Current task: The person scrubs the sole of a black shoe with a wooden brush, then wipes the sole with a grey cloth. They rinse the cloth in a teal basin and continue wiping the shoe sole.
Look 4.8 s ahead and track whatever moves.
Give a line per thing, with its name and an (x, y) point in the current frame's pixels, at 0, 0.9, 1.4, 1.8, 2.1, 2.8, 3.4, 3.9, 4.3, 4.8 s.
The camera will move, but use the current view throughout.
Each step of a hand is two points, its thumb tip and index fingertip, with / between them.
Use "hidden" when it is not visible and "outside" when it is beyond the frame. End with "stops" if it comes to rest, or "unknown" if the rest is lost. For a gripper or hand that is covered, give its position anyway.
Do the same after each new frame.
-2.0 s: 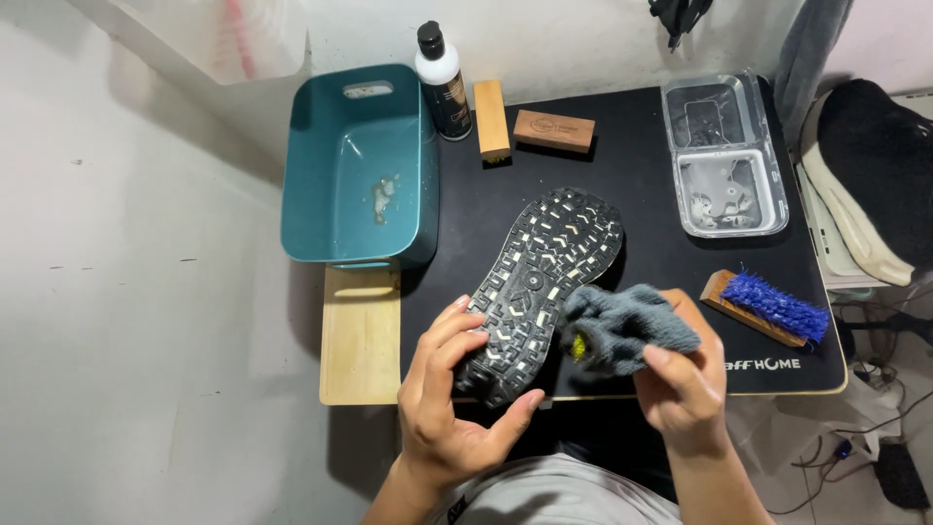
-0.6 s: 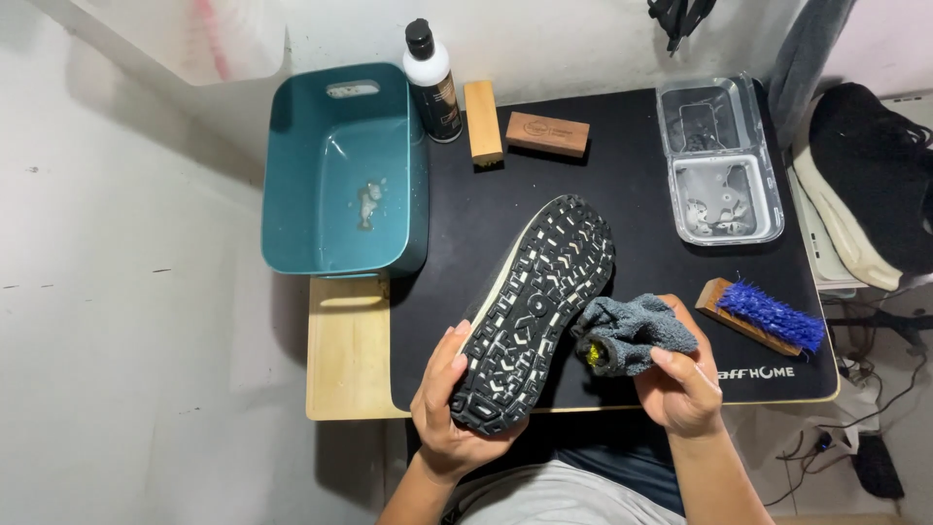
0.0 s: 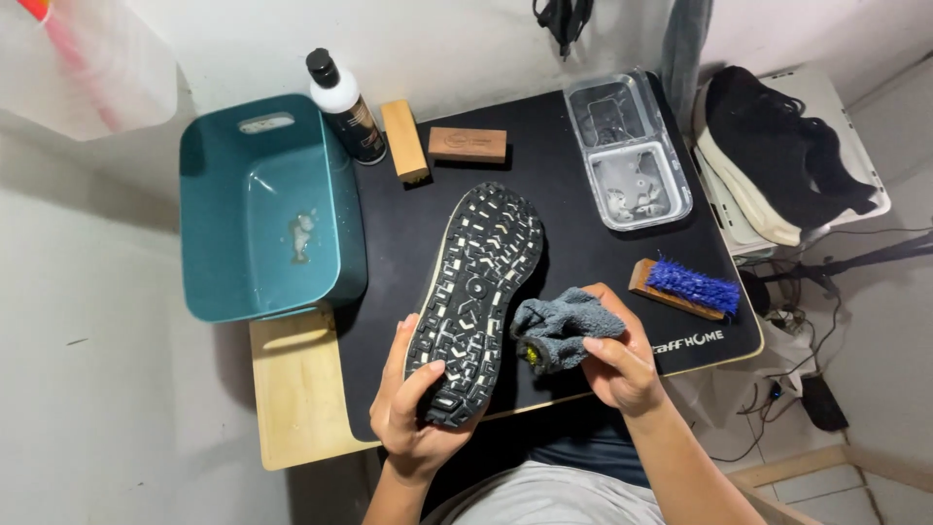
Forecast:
black shoe with white midsole: (472, 299) (480, 284) (489, 288) (477, 290) (465, 306) (465, 314) (466, 313) (477, 308) (470, 312) (455, 306)
grey cloth: (564, 330) (564, 328) (566, 333) (560, 335) (559, 337) (559, 338) (560, 340) (562, 340) (565, 322) (538, 298)
left hand: (491, 373)/(436, 366) (503, 375)/(417, 331) (519, 386)/(433, 344) (500, 376)/(412, 330) (488, 394)/(402, 351) (485, 412)/(409, 364) (484, 398)/(397, 342) (481, 446)/(463, 379) (484, 415)/(429, 361) (480, 401)/(405, 342)
right hand: (590, 339)/(568, 307) (590, 341)/(574, 309) (589, 345)/(569, 313) (587, 347)/(566, 313) (585, 347)/(564, 316) (586, 349)/(562, 315) (584, 351)/(560, 316) (585, 350)/(563, 319) (581, 344)/(576, 281) (536, 307)/(542, 277)

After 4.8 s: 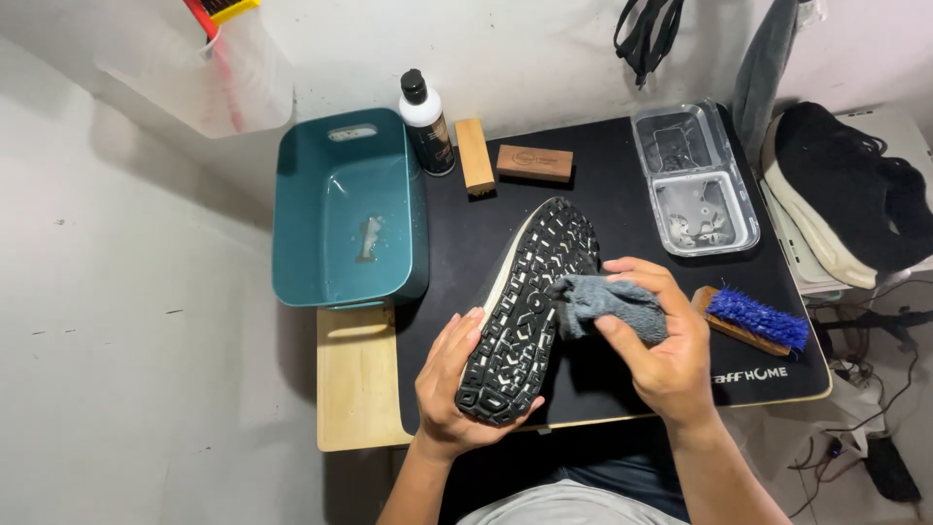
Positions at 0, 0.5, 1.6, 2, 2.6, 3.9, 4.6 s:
grey cloth: (606, 306) (543, 326) (541, 352) (545, 360) (541, 363) (584, 377) (575, 338)
right hand: (604, 315)/(612, 286) (534, 327)/(524, 307) (535, 362)/(522, 340) (539, 371)/(528, 347) (533, 374)/(519, 346) (575, 381)/(564, 354) (575, 349)/(567, 323)

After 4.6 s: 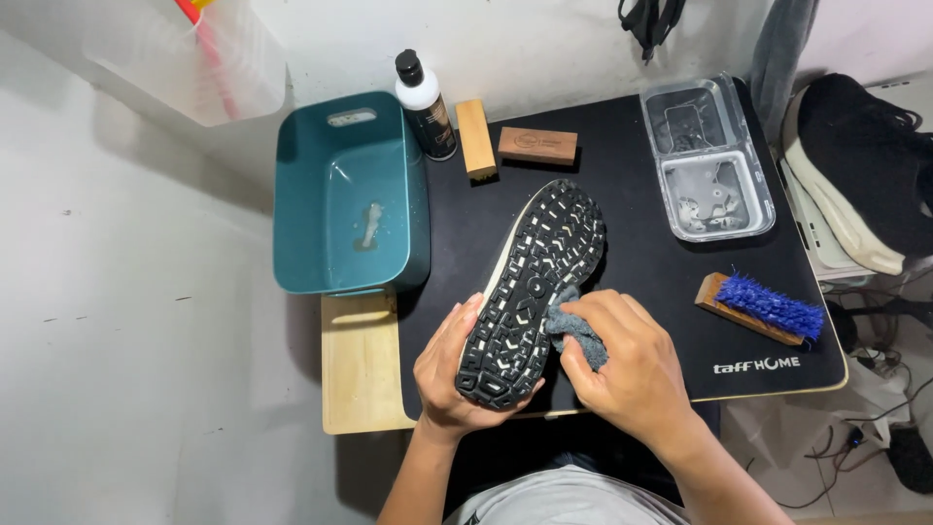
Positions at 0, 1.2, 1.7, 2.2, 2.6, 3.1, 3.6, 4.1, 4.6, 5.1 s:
black shoe with white midsole: (531, 290) (534, 300) (549, 300) (540, 297) (529, 289) (527, 291) (531, 288) (538, 291) (531, 292) (525, 285)
grey cloth: (573, 327) (588, 270) (608, 331) (596, 315) (563, 378) (553, 301) (570, 377) (519, 381) (594, 336) (513, 412)
left hand: (542, 380)/(471, 314) (548, 385)/(480, 322) (530, 433)/(534, 360) (527, 423)/(518, 349) (537, 390)/(472, 312) (537, 375)/(477, 314) (536, 380)/(469, 303) (525, 386)/(480, 314) (542, 379)/(472, 304) (503, 359)/(462, 296)
right hand: (572, 337)/(565, 311) (583, 285)/(576, 246) (596, 343)/(592, 304) (581, 330)/(579, 281) (578, 396)/(536, 355) (551, 317)/(544, 272) (568, 390)/(547, 346) (519, 402)/(516, 352) (591, 351)/(581, 306) (526, 433)/(507, 385)

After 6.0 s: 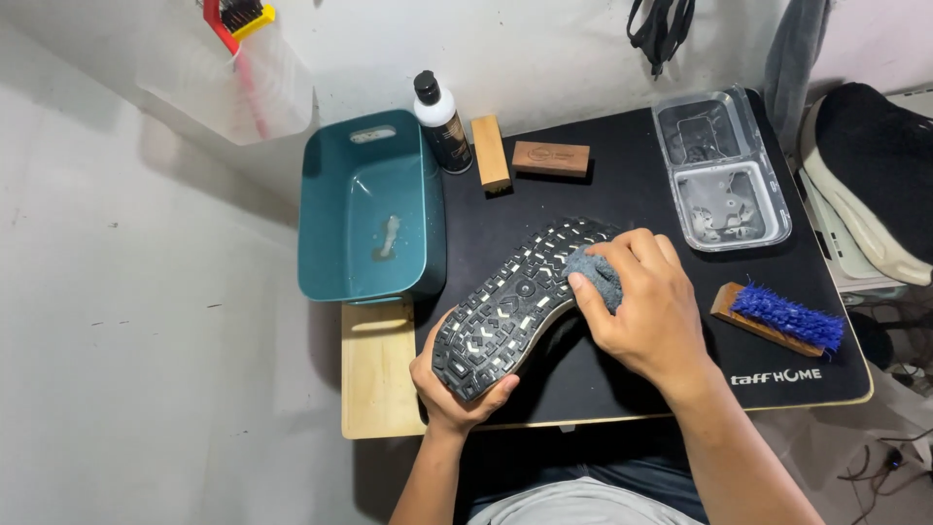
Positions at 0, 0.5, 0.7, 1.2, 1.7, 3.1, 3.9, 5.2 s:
black shoe with white midsole: (522, 302) (542, 313) (549, 320) (555, 315) (555, 317) (536, 323) (531, 322) (540, 324)
grey cloth: (593, 274) (577, 352) (591, 362) (595, 373) (590, 388) (631, 351) (579, 248) (596, 315)
left hand: (514, 376)/(460, 309) (542, 396)/(480, 318) (547, 405)/(486, 324) (555, 404)/(494, 326) (551, 405)/(496, 326) (519, 412)/(471, 339) (516, 412)/(484, 346) (520, 411)/(487, 347)
right hand: (579, 277)/(590, 253) (563, 350)/(569, 348) (583, 357)/(579, 358) (583, 363)/(570, 296) (579, 382)/(570, 329) (649, 321)/(621, 303) (574, 253)/(582, 230) (596, 308)/(588, 300)

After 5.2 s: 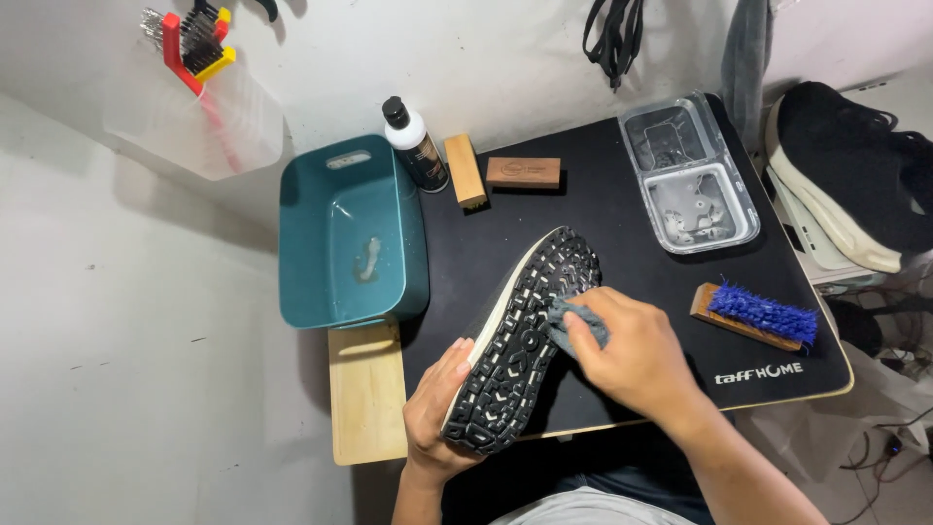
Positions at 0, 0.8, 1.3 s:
grey cloth: (574, 325) (571, 332) (577, 268)
right hand: (573, 318)/(566, 311) (568, 338)/(564, 313) (574, 277)/(563, 252)

